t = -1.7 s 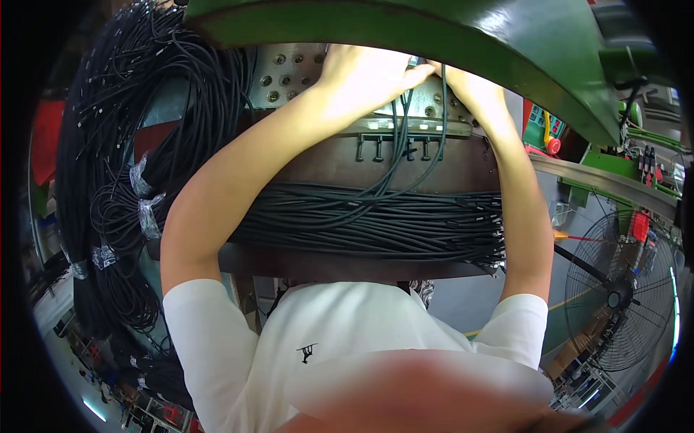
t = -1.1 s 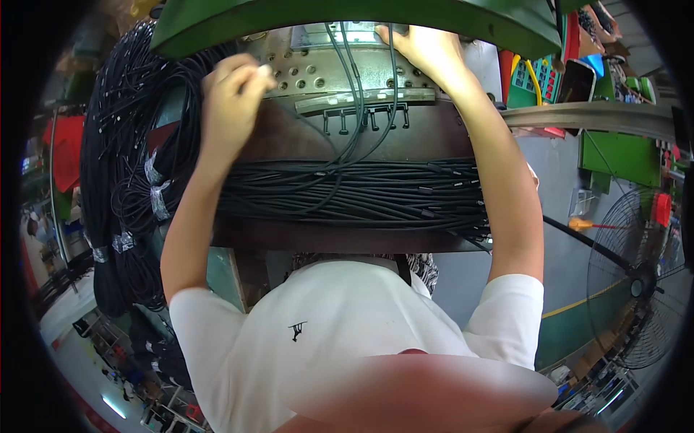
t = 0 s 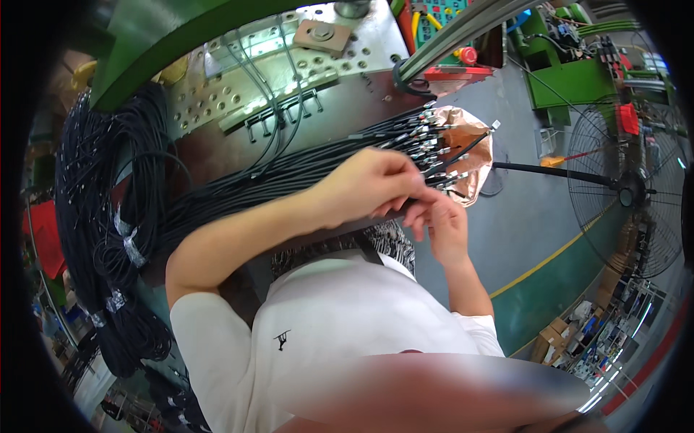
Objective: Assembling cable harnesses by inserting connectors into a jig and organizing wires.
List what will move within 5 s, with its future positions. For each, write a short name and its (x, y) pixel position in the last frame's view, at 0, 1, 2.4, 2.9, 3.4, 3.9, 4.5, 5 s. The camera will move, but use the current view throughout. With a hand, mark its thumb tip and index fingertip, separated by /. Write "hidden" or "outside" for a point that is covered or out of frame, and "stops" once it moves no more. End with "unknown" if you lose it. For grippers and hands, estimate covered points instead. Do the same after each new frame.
small bunch of black cables: (279, 114) (293, 106) (299, 105) (293, 106) (294, 103) (299, 97) (307, 101) (310, 99)
left hand: (420, 183)/(417, 194) (268, 47)/(286, 63) (281, 43)/(295, 63) (272, 44)/(291, 57) (271, 46)/(284, 63) (236, 57)/(236, 52) (246, 59)/(238, 49) (247, 54)/(236, 44)
right hand: (438, 201)/(409, 189) (293, 18)/(304, 19) (297, 21)/(301, 21) (299, 12)/(299, 10) (285, 14)/(282, 11) (298, 37)/(288, 32) (322, 26)/(319, 25) (332, 27)/(334, 21)

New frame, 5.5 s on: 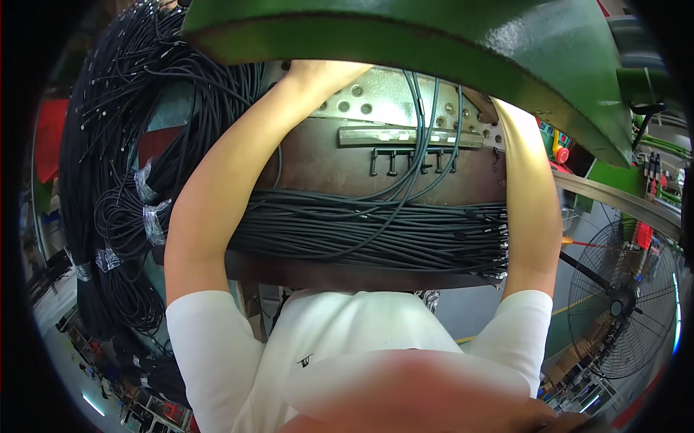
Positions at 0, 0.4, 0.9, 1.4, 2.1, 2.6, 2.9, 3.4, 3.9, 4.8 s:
slotted metal jig bar: (410, 137) (410, 137) (410, 137) (410, 137) (410, 137) (410, 137) (397, 133) (403, 120) (400, 138) (460, 168)
black plastic sprue: (413, 157) (413, 157) (413, 157) (413, 157) (413, 157) (413, 157) (413, 157) (561, 228) hidden hidden
small bunch of black cables: (423, 135) (421, 136) (408, 167) stops
left hand: (382, 50)/(372, 35) (378, 49)/(368, 31) (366, 47)/(361, 40) (297, 304)/(295, 291) (281, 244)/(272, 226) (335, 325)/(340, 300) (457, 296)/(476, 255) (268, 209)/(272, 187) (265, 194)/(271, 180) (419, 265)/(410, 248)
right hand: (480, 62)/(486, 57) (462, 62)/(466, 54) (461, 61)/(461, 59) (530, 259)/(541, 248) (455, 253)/(461, 242) (537, 240)/(544, 231) (436, 149)/(459, 105) (563, 217)/(570, 209) (433, 141)/(438, 119) (508, 241)/(517, 230)

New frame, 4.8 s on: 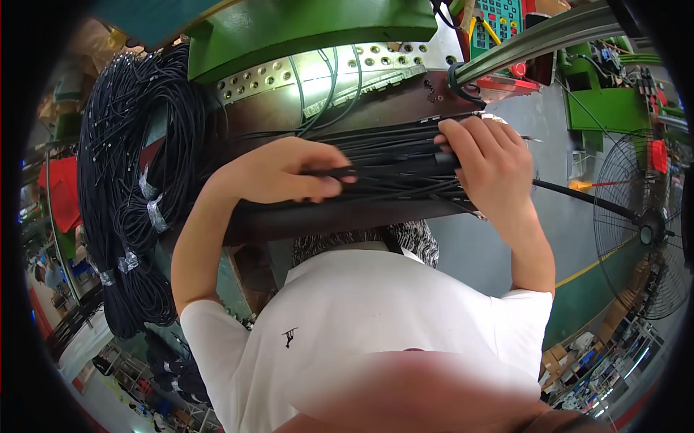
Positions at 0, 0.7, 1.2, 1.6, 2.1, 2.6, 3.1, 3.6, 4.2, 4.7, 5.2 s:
slotted metal jig bar: (362, 89) (362, 89) (353, 122) (350, 123) (336, 129) (339, 126) (336, 123) (344, 128) (369, 121) stops
small bunch of black cables: (363, 171) (404, 173) (338, 168) (334, 167) (306, 166) (319, 161) (322, 162) (325, 164) (348, 182) (356, 180) (355, 169)
left hand: (342, 181)/(344, 175) (403, 182)/(411, 176) (351, 171)/(368, 162) (349, 170)/(365, 160) (314, 168)/(333, 166) (328, 162)/(350, 171) (343, 171)/(365, 182) (347, 167)/(366, 185) (341, 248)/(347, 264) (383, 238)/(388, 240) (351, 173)/(355, 145)
right hand: (453, 149)/(451, 130) (411, 150)/(380, 148) (388, 119)/(383, 109) (377, 121)/(371, 107) (362, 129)/(361, 121) (362, 128)/(363, 122) (365, 119)/(359, 113) (373, 132)/(364, 122) (401, 119)/(397, 112) (410, 111)/(404, 102) (424, 133)/(411, 120)

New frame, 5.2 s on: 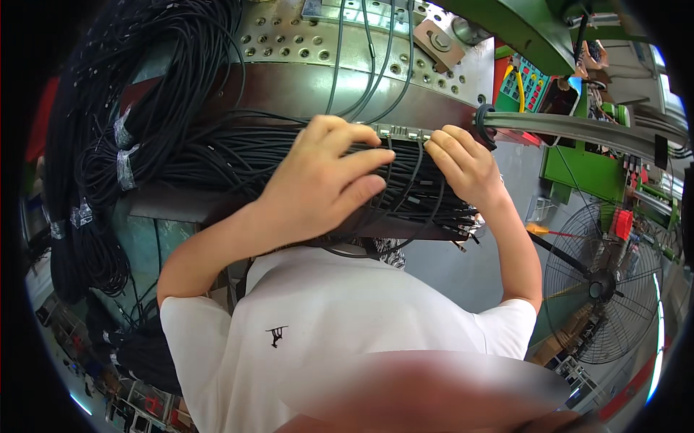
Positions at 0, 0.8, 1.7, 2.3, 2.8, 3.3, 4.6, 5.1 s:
small bunch of black cables: (401, 189) (389, 186) (389, 186) (339, 83) (357, 93) stops
left hand: (375, 183)/(385, 155) (392, 19)/(419, 47) (129, 91)/(158, 105) outside/(386, 11) (319, 6)/(315, 5) (309, 17)/(310, 9) (330, 9)/outside (333, 9)/outside
right hand: (440, 159)/(434, 144) (424, 8)/(428, 2) (406, 116)/(413, 96) (405, 17)/(407, 13) (417, 23)/(417, 20) (419, 26)/(422, 22) stops

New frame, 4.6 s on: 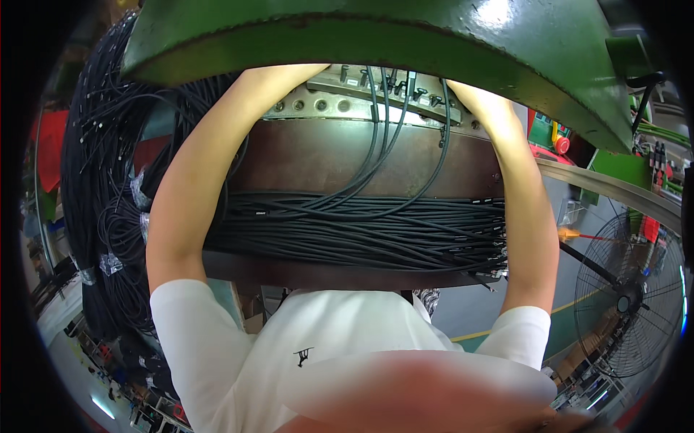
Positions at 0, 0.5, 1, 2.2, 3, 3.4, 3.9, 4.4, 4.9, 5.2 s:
slotted metal jig bar: (385, 93) (385, 93) (385, 93) (385, 93) (380, 94) (388, 123) (407, 132) stops
black plastic sprue: (390, 84) (390, 84) (390, 84) (390, 84) (391, 89) (398, 121) (550, 229) hidden hidden hidden
small bunch of black cables: hidden hidden hidden hidden hidden hidden hidden (378, 225) (481, 258) (383, 228)
left hand: (345, 43)/(336, 23) (349, 44)/(338, 26) (287, 321)/(304, 300) (273, 249)/(269, 236) (332, 158)/(313, 148) (344, 141)/(336, 124) (287, 190)/(291, 165) (371, 237)/(348, 215) (468, 275)/(464, 286) (381, 246)/(401, 249)
right hand: (446, 57)/(449, 51) (445, 57)/(448, 54) (521, 173)/(527, 164) (458, 251)/(463, 241) (418, 110)/(426, 96) (432, 112)/(432, 99) (550, 257)/(563, 246) (464, 255)/(473, 235) (532, 251)/(500, 219) (420, 239)/(396, 200)

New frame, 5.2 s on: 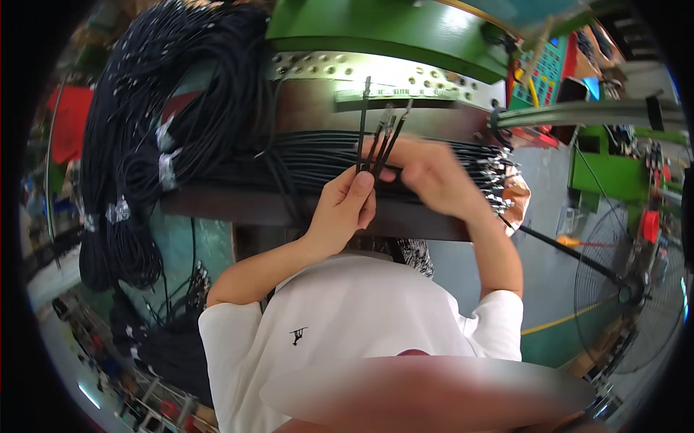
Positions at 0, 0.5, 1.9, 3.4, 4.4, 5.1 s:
slotted metal jig bar: (393, 94) (369, 130) (374, 130) (379, 132) stops
small bunch of black cables: (377, 111) (377, 111) (377, 111) (377, 111) (369, 32) (368, 82)
small bunch of black cables: (372, 160) (367, 175) (373, 171) (391, 174) (400, 179) (400, 179)
left hand: (369, 171)/(388, 184) (363, 184)/(378, 204) (359, 174)/(375, 217) (386, 186)/(384, 224) (372, 36)/(349, 42) (368, 84)/(359, 112)
right hand: (400, 152)/(381, 132) (399, 128)/(390, 113) (397, 133)/(394, 126) (422, 137)/(416, 126) (439, 97)/(433, 83) (394, 55)/(397, 57)

